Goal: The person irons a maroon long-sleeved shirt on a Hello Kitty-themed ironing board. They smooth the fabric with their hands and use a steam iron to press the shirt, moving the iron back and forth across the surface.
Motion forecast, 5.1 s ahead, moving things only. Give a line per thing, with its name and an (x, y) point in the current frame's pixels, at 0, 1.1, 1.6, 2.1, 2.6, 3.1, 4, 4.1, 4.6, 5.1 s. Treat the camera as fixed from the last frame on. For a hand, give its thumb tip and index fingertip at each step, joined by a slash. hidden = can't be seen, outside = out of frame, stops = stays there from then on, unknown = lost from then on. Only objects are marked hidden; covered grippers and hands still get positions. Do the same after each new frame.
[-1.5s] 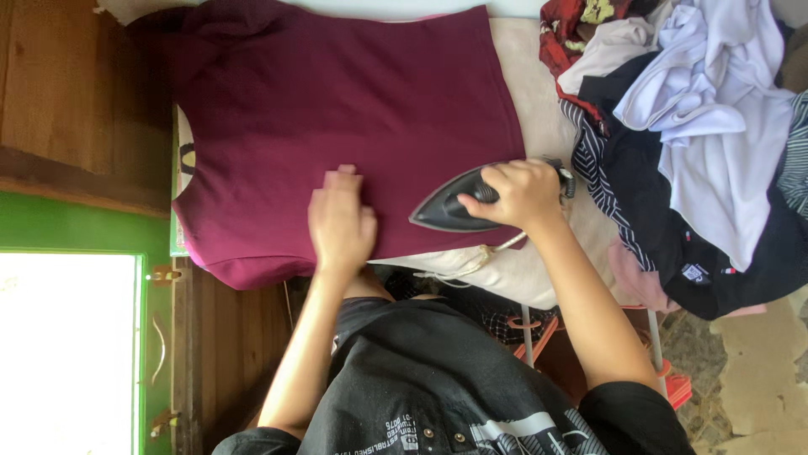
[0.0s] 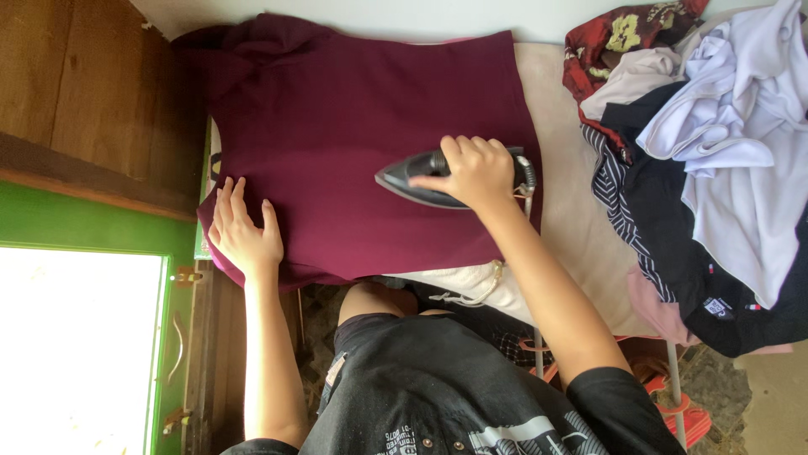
black steam iron: (452, 177) (525, 195) (523, 186) (523, 223) (506, 223) (478, 215) (463, 211) (464, 198) (452, 201) (449, 189)
right hand: (409, 183)/(457, 159) (495, 186)/(541, 180) (494, 161)/(536, 165) (493, 210)/(534, 208) (472, 227)/(520, 217) (443, 204)/(489, 200) (427, 204)/(474, 194) (428, 183)/(475, 180) (419, 202)/(459, 180) (418, 177)/(461, 174)

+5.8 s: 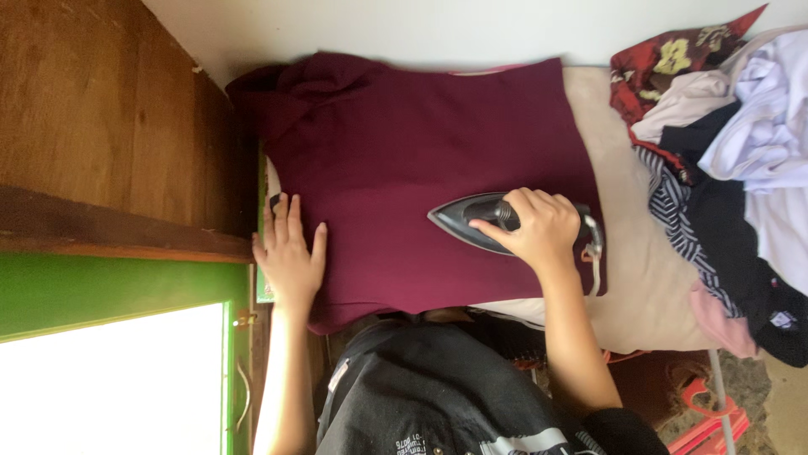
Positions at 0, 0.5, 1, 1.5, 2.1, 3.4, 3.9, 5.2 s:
black steam iron: (504, 224) (435, 226) (431, 229) (575, 216) (569, 226) (565, 221) (558, 211) (534, 247)
left hand: (326, 227)/(297, 196) (313, 232)/(293, 201) (314, 233)/(293, 203) (313, 234)/(290, 204) (314, 235)/(289, 206) (463, 228)/(458, 198) (466, 233)/(456, 202) (301, 254)/(286, 235)
right hand: (472, 216)/(514, 210) (399, 237)/(437, 216) (396, 227)/(432, 211) (556, 184)/(599, 196) (554, 195)/(598, 208) (558, 189)/(574, 203) (545, 170)/(568, 190) (525, 214)/(544, 238)

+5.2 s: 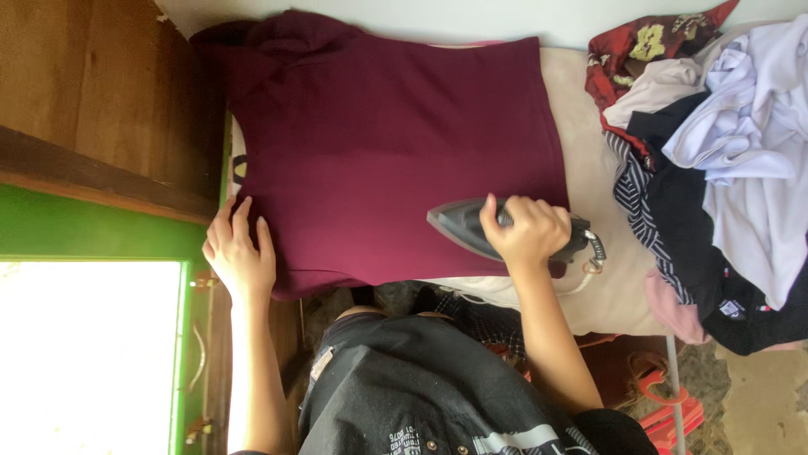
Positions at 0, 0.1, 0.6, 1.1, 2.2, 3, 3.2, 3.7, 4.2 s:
black steam iron: (501, 229) (497, 222) (435, 219) (410, 224) (378, 234) (330, 212) (329, 208) (325, 202) (318, 221)
left hand: (263, 221)/(248, 200) (253, 218)/(235, 203) (243, 219)/(232, 215) (238, 222)/(230, 210) (237, 230)/(227, 234) (225, 230)/(226, 234) (227, 230)/(226, 235) (234, 232)/(231, 239) (234, 228)/(223, 236)
right hand: (494, 195)/(512, 221) (487, 183)/(505, 212) (427, 186)/(441, 208) (396, 193)/(416, 213) (355, 250)/(373, 224) (293, 211)/(329, 193) (292, 202)/(326, 188) (288, 198)/(322, 182) (285, 234)/(313, 202)

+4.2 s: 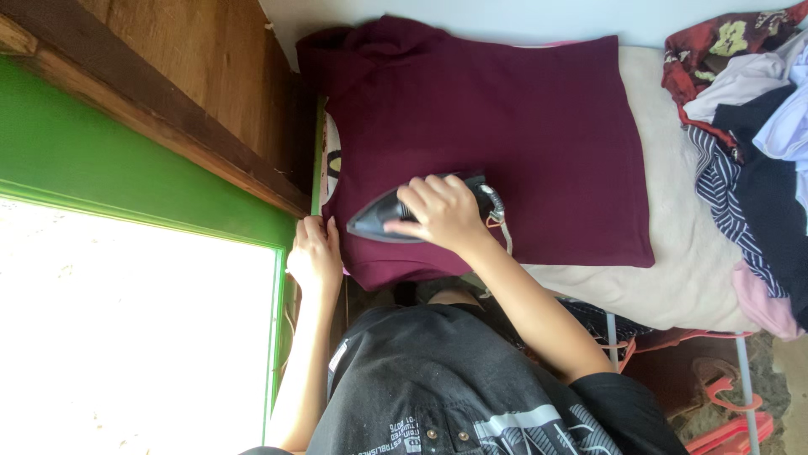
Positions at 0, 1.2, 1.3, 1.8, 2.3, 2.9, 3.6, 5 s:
black steam iron: (415, 212) (422, 223) (424, 230) (514, 207) (639, 192) (638, 182) (609, 184) (547, 189)
left hand: (331, 218)/(321, 225) (328, 212)/(326, 200) (346, 198)/(351, 183) (373, 187)/(379, 159) (379, 187)/(365, 157) (366, 186)/(361, 168) (361, 187)/(357, 171) (360, 184)/(357, 169)
right hand: (384, 224)/(412, 194) (388, 243)/(414, 211) (389, 258)/(414, 225) (476, 198)/(518, 187) (614, 167)/(664, 178) (613, 148)/(659, 161) (602, 140)/(623, 161) (527, 161)/(545, 173)

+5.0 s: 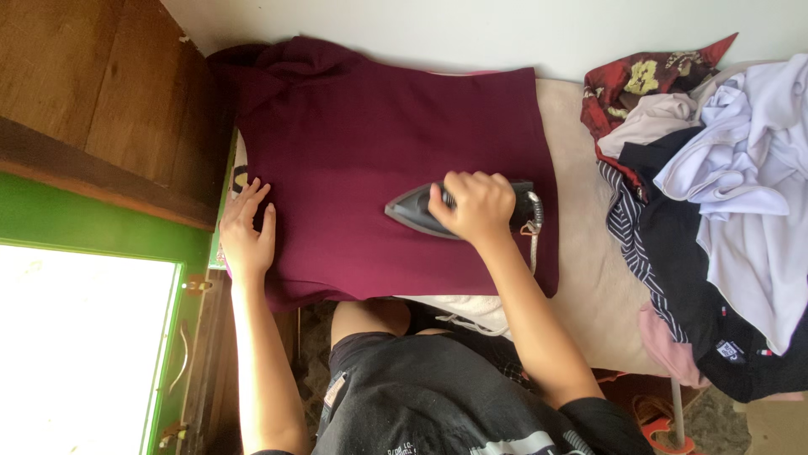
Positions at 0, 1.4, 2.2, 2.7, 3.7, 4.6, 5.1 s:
black steam iron: (457, 210) (423, 216) (412, 209) (412, 210) (376, 206) (351, 193) (354, 205)
left hand: (268, 204)/(266, 187) (268, 205)/(266, 188) (266, 205)/(264, 188) (270, 205)/(267, 185) (285, 208)/(267, 179) (257, 215)/(261, 194) (258, 214)/(259, 195)
right hand: (436, 181)/(456, 194) (389, 219)/(418, 200) (377, 209)/(410, 194) (380, 220)/(408, 193) (341, 203)/(376, 189) (310, 181)/(347, 173) (314, 198)/(353, 183)

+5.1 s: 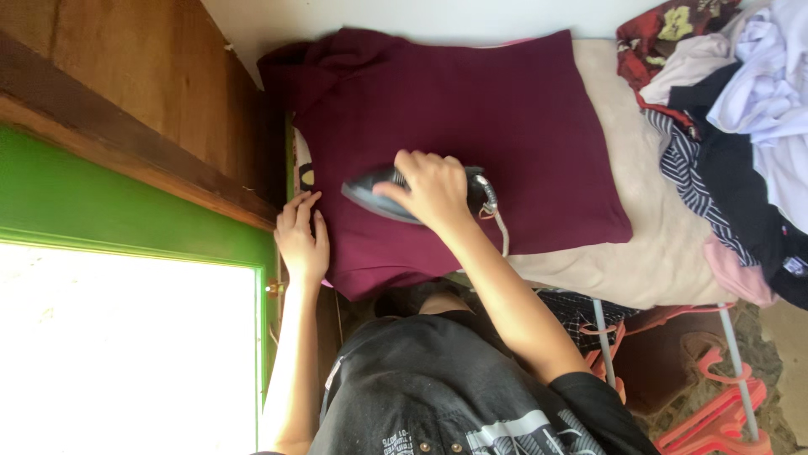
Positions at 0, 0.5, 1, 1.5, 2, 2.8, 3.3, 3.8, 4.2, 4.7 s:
black steam iron: (412, 193) (467, 211) (600, 191) (592, 190) (592, 193) (590, 187) (589, 220) (588, 206) (572, 208) (520, 209)
left hand: (319, 212)/(317, 193) (378, 201)/(370, 168) (381, 203)/(374, 174) (396, 207)/(369, 175) (489, 218)/(479, 180) (479, 212)/(478, 182) (475, 207)/(476, 179) (479, 208)/(479, 177) (380, 212)/(360, 185) (332, 214)/(312, 190)
right hand: (374, 191)/(409, 173) (433, 203)/(470, 189) (577, 157)/(618, 162) (568, 160)/(610, 163) (566, 167)/(611, 169) (571, 157)/(602, 170) (563, 206)/(583, 206) (569, 172)/(592, 187) (556, 174)/(578, 188) (495, 185)/(520, 196)

